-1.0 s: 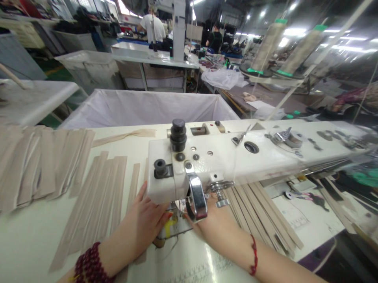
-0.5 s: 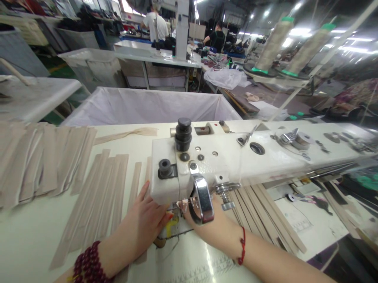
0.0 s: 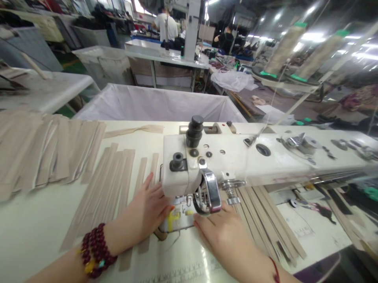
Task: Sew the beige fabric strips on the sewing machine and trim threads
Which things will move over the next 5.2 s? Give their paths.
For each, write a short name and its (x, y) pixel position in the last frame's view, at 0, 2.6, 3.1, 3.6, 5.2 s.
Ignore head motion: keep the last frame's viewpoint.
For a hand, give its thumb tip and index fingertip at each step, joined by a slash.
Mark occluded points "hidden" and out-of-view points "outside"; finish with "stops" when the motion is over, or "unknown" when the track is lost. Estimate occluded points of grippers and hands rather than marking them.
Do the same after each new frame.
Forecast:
beige fabric strip: hidden (186, 243) (185, 245) (194, 244) (181, 200)

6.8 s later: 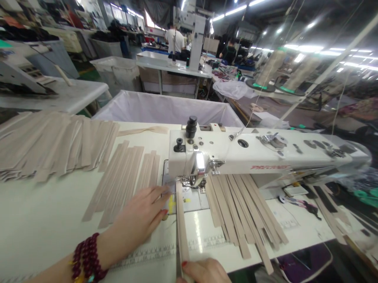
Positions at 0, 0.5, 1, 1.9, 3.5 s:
beige fabric strip: (182, 230) (184, 230) (190, 231) (183, 199) (169, 176)
left hand: (164, 207)/(173, 196) (172, 211)/(179, 194) (174, 209)/(179, 192) (171, 200)/(178, 190) (166, 188)/(179, 182)

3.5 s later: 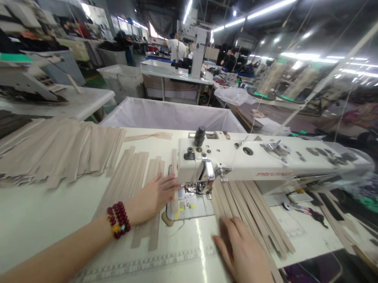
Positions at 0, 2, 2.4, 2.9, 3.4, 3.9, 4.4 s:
beige fabric strip: (174, 182) (156, 175) stops
beige fabric strip: hidden (188, 244) (188, 236) (189, 236) (195, 234) (192, 214) (188, 203)
left hand: (171, 194)/(184, 188) (175, 233)/(184, 215) (178, 221)/(184, 203) (178, 221)/(185, 203) (180, 214)/(185, 198) (179, 208)/(185, 195) (178, 207)/(176, 207)

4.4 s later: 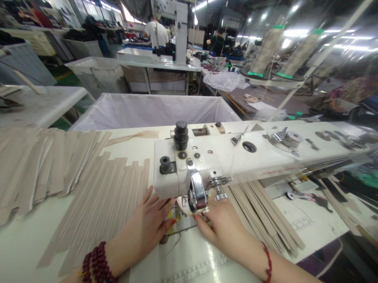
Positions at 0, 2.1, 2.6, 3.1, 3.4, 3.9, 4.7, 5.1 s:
beige fabric strip: (184, 209) (144, 184) stops
beige fabric strip: hidden hidden (180, 255) (185, 247) (188, 254) (194, 251) (188, 216) (184, 209)
left hand: (172, 216)/(171, 216) (163, 242)/(167, 237) (168, 238)/(178, 217) (172, 227)/(179, 208) (173, 228)/(178, 205) (171, 223)/(178, 205) (169, 214)/(177, 201) (170, 213)/(177, 202)

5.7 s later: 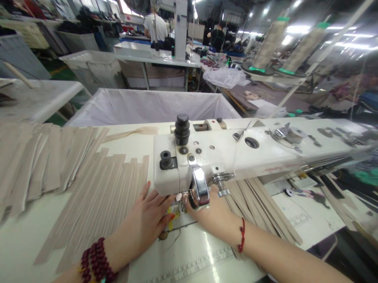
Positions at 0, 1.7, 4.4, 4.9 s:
beige fabric strip: (180, 199) (145, 192) hidden hidden
left hand: (170, 211)/(176, 203) (146, 251)/(158, 218) unknown
right hand: (191, 197)/(188, 203) (270, 256)/(268, 242) outside outside

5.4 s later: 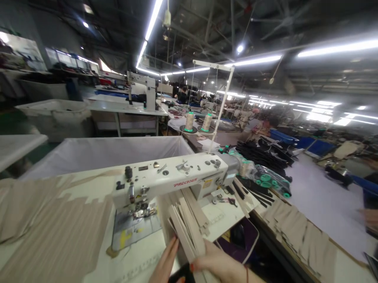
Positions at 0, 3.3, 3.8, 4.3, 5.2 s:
bundle of beige fabric strips: (188, 232) (176, 212) (176, 212) hidden hidden
bundle of beige fabric strips: (322, 252) (353, 249) (216, 244) (181, 219) (180, 214)
right hand: (193, 271)/(183, 248) (341, 235)/(340, 237) (219, 280)/(209, 246) unknown

